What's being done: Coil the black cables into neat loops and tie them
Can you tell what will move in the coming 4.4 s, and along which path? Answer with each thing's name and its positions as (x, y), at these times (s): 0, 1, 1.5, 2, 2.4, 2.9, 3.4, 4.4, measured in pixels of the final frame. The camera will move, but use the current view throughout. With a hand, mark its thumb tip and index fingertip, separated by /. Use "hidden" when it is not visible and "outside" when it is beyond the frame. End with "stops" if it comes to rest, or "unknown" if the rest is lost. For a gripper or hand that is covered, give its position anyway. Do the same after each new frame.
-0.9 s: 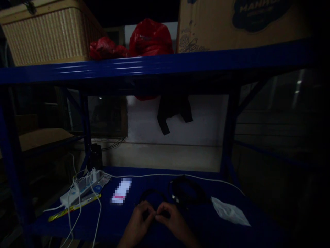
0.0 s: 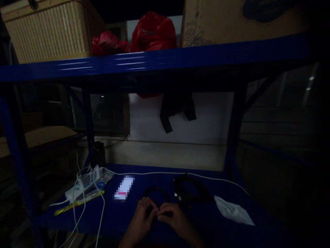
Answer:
left hand: (157, 207)/(157, 211) (158, 211)/(158, 214) (157, 212)/(158, 215) (157, 211)/(158, 214) (159, 211)/(159, 214) (158, 210)/(158, 212) (151, 186)/(152, 181) (147, 186)/(152, 187)
right hand: (157, 216)/(157, 216) (159, 214)/(159, 214) (159, 215)/(159, 215) (158, 219)/(159, 218) (157, 217)/(159, 211) (156, 211)/(157, 197) (153, 190)/(153, 185) (152, 191)/(154, 189)

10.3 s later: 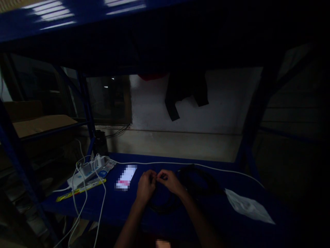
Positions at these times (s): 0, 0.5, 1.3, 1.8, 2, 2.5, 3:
coiled black cable: (162, 196) (164, 196) (164, 196) (159, 196) (160, 196) (159, 197) (152, 198)
left hand: (153, 178)/(156, 176) (156, 177)/(158, 176) (156, 175)/(159, 174) (170, 216)/(169, 209) (170, 223)/(169, 213) (162, 218)/(170, 215) (152, 219)/(157, 216)
right hand: (158, 179)/(157, 178) (159, 179)/(158, 179) (159, 179)/(160, 179) (157, 180)/(158, 179) (157, 180)/(159, 179) (156, 183)/(158, 181) (187, 190)/(188, 179)

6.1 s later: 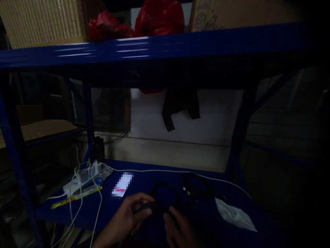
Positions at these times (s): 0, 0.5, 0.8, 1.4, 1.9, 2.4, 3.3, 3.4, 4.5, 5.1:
coiled black cable: (165, 198) (166, 192) (166, 191) (162, 188) (168, 195) (165, 193) (165, 194) (165, 194) (165, 194) (164, 196)
left hand: (153, 210)/(154, 201) (162, 167)/(161, 174) (160, 167)/(162, 174) (157, 165)/(160, 171) (163, 173)/(162, 182) (161, 172)/(161, 174) (160, 174)/(161, 173) (160, 174)/(161, 173) (160, 176)/(162, 176) (159, 175)/(159, 175)
right hand: (165, 207)/(163, 216) (168, 165)/(170, 175) (161, 169)/(164, 171) (159, 170)/(160, 170) (168, 168)/(167, 168) (164, 172)/(165, 173) (162, 170)/(162, 175) (161, 170)/(162, 175) (161, 173)/(162, 175) (161, 176)/(158, 176)

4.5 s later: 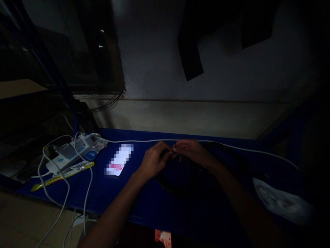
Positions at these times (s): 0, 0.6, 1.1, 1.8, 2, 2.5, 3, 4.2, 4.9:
left hand: (171, 152)/(174, 151) (170, 149)/(169, 150) (169, 148)/(169, 149) (169, 148)/(169, 150) (173, 151)/(170, 150) (170, 149)/(169, 151) (169, 149)/(169, 152) (169, 146)/(168, 151) (170, 149)/(168, 146)
right hand: (173, 149)/(173, 149) (173, 152)/(168, 150) (170, 150)/(170, 150) (170, 151)/(170, 150) (169, 151)/(171, 150) (169, 149)/(170, 150) (168, 149)/(169, 149) (167, 153)/(169, 152) (167, 153)/(167, 151)

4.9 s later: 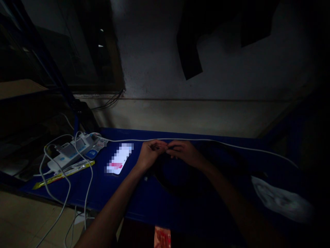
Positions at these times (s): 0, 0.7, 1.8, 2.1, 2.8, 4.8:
coiled black cable: (173, 171) (173, 172) (175, 174) (176, 175) (185, 178) (195, 179)
left hand: (169, 148)/(167, 145) (169, 148)/(166, 145) (167, 150)/(165, 151) (160, 139)/(158, 144) (171, 160)/(168, 159) unknown
right hand: (167, 152)/(166, 149) (168, 152)/(167, 151) (174, 150)/(176, 149) (211, 120)/(208, 130) (212, 159)/(215, 161) unknown

